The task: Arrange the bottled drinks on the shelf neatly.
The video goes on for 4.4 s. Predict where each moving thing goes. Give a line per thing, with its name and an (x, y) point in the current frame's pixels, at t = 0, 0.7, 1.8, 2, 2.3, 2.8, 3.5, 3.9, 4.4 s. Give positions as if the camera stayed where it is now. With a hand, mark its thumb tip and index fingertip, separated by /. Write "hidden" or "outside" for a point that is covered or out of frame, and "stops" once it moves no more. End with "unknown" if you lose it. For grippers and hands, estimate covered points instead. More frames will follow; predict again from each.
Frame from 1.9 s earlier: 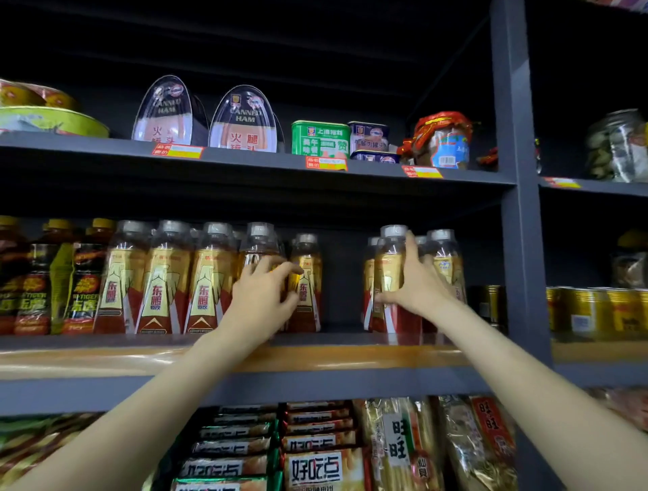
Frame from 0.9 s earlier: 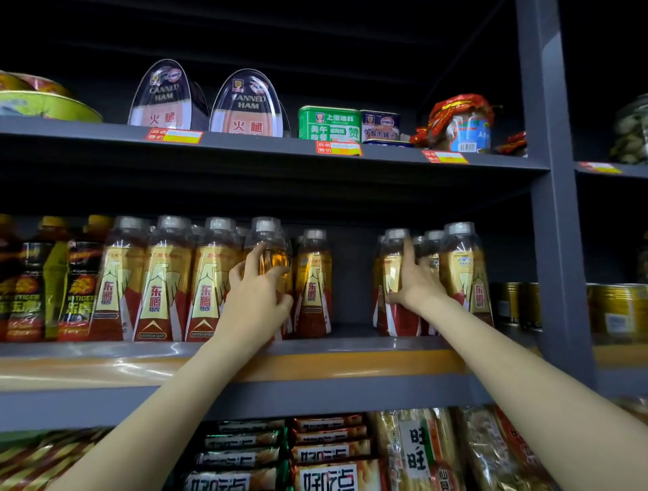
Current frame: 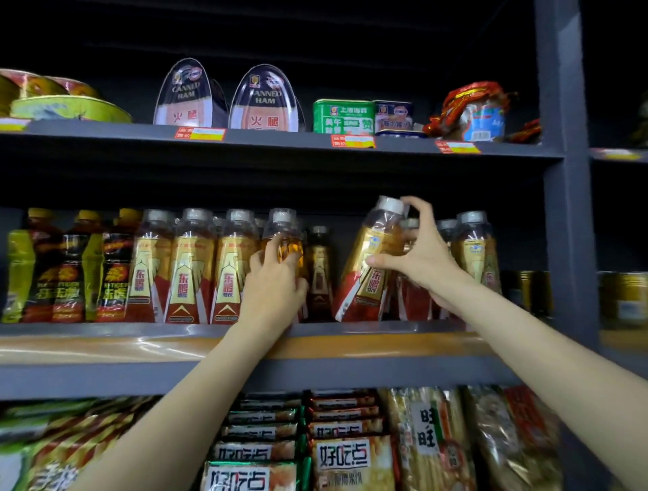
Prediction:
gold and red drink bottle: (371, 262) (375, 248) (408, 246) (403, 255) (414, 249) (418, 237) (398, 243) (425, 268) (421, 269)
left hand: (299, 273)/(298, 247) (360, 277)/(315, 220) (371, 294)/(352, 241) (368, 307)/(353, 227) (375, 321)/(365, 255) (378, 297)/(367, 250) (356, 258)/(358, 239) (316, 281)/(317, 257) (293, 261)/(288, 228)
right hand: (365, 262)/(397, 199) (412, 222)/(410, 225) (421, 226)/(432, 206) (418, 234)/(410, 235) (417, 238)/(429, 217) (401, 240)/(448, 160) (390, 260)/(428, 195) (408, 303)/(440, 221) (400, 300)/(433, 221)

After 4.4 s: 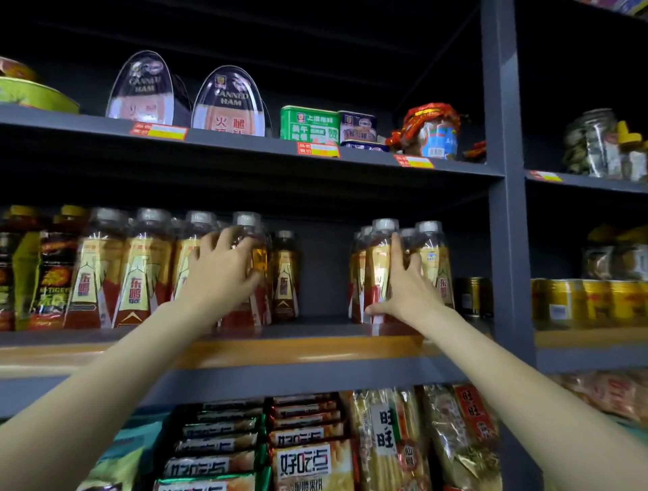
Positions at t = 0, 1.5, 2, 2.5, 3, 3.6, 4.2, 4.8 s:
gold and red drink bottle: (286, 275) (352, 247) (359, 248) (350, 249) (362, 259) (371, 269) (389, 245) (358, 265)
left hand: (259, 267)/(254, 233) (292, 244)/(279, 225) (316, 285)/(295, 254) (354, 282)/(314, 196) (340, 313)/(315, 223) (331, 327)/(327, 275) (326, 298)/(315, 262) (353, 252)/(340, 256)
right hand: (364, 306)/(396, 230) (346, 245)/(379, 165) (373, 224)/(411, 195) (381, 225)/(383, 242) (376, 232)/(381, 237) (347, 280)/(380, 219) (360, 249)/(402, 175) (345, 239)/(366, 218)

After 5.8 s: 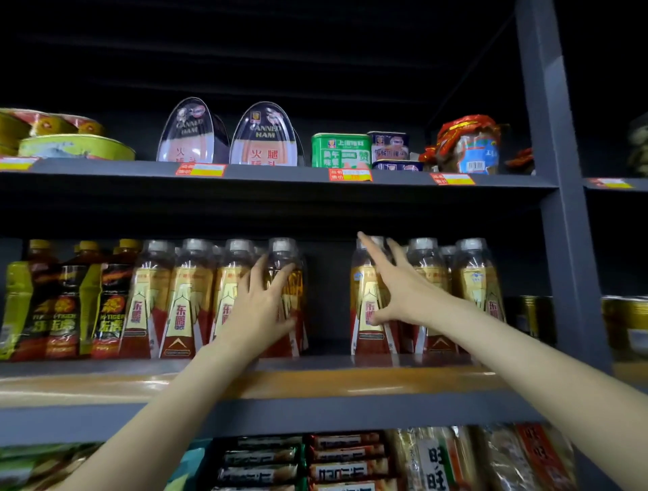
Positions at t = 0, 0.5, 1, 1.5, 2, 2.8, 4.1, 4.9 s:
gold and red drink bottle: (283, 298) (283, 298) (283, 298) (276, 297) (301, 280) outside hidden hidden
left hand: (294, 314)/(292, 258) (281, 314)/(291, 264) (256, 271)/(251, 238) (220, 309)/(213, 277) (249, 305)/(252, 267) outside/(575, 357) unknown
right hand: (369, 321)/(361, 228) (370, 315)/(356, 247) (295, 305)/(313, 240) (260, 312)/(307, 265) (303, 269)/(330, 263) outside unknown

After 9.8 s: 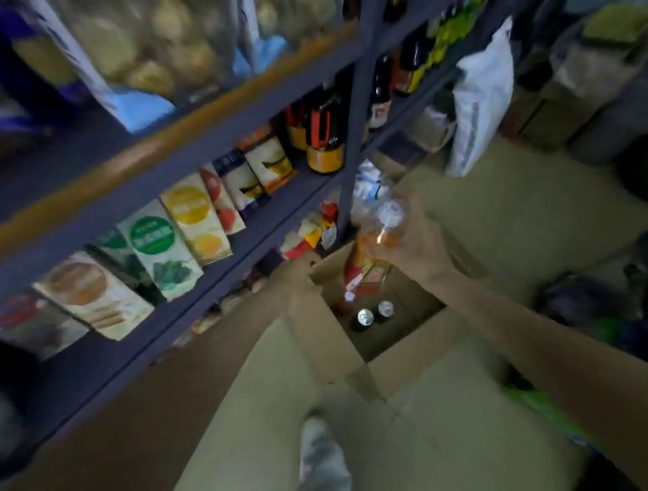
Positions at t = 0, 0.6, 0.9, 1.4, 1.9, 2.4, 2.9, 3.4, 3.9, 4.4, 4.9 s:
gold and red drink bottle: (374, 249) (376, 285) (374, 286) (367, 288) (360, 285) (360, 290) hidden hidden hidden hidden hidden
left hand: (324, 287)/(319, 268) (356, 303)/(357, 285) (344, 279)/(346, 269) (344, 274)/(346, 263) (346, 292)/(350, 281) (319, 276)/(322, 265) unknown
right hand: (363, 244)/(390, 200) (371, 288)/(384, 267) (370, 288)/(380, 268) (363, 285)/(371, 264) (358, 294)/(362, 274) (357, 262)/(356, 261) unknown

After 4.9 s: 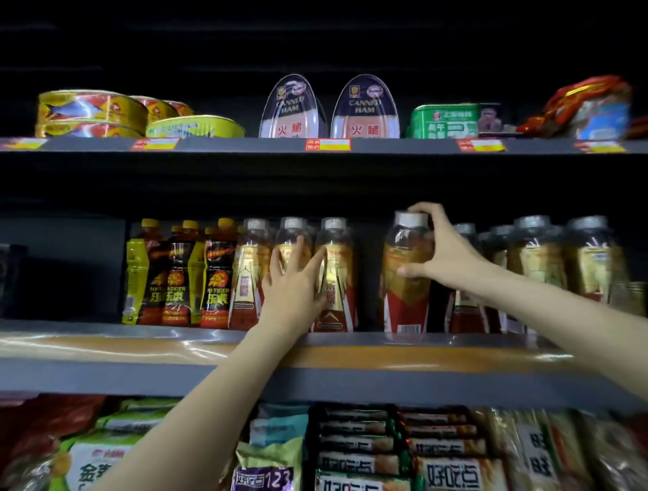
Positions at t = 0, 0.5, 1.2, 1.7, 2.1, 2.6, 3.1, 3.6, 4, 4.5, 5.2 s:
gold and red drink bottle: (407, 274) (436, 230) (443, 228) (441, 227) (397, 226) (435, 233) (513, 261) (489, 278) (482, 278) (477, 282) (477, 282)
gold and red drink bottle: (333, 275) (333, 275) (333, 275) (333, 275) (333, 275) (333, 275) (333, 275) (333, 275) (333, 275) (333, 275) (419, 264)
left hand: (330, 289)/(323, 239) (391, 286)/(367, 239) (374, 238)/(353, 231) (386, 258)/(347, 211) (389, 259)/(344, 161) (365, 273)/(346, 223) (382, 289)/(385, 255) (378, 292)/(363, 271) (373, 292)/(362, 275) (307, 284)/(298, 266) (309, 263)/(304, 236)
right hand: (395, 270)/(407, 209) (460, 208)/(499, 173) (459, 204)/(466, 202) (441, 222)/(441, 218) (427, 225)/(405, 239) (401, 260)/(462, 175) (469, 271)/(503, 168) (471, 304)/(481, 224) (479, 299)/(477, 230) (347, 270)/(370, 219) (412, 247)/(451, 231)

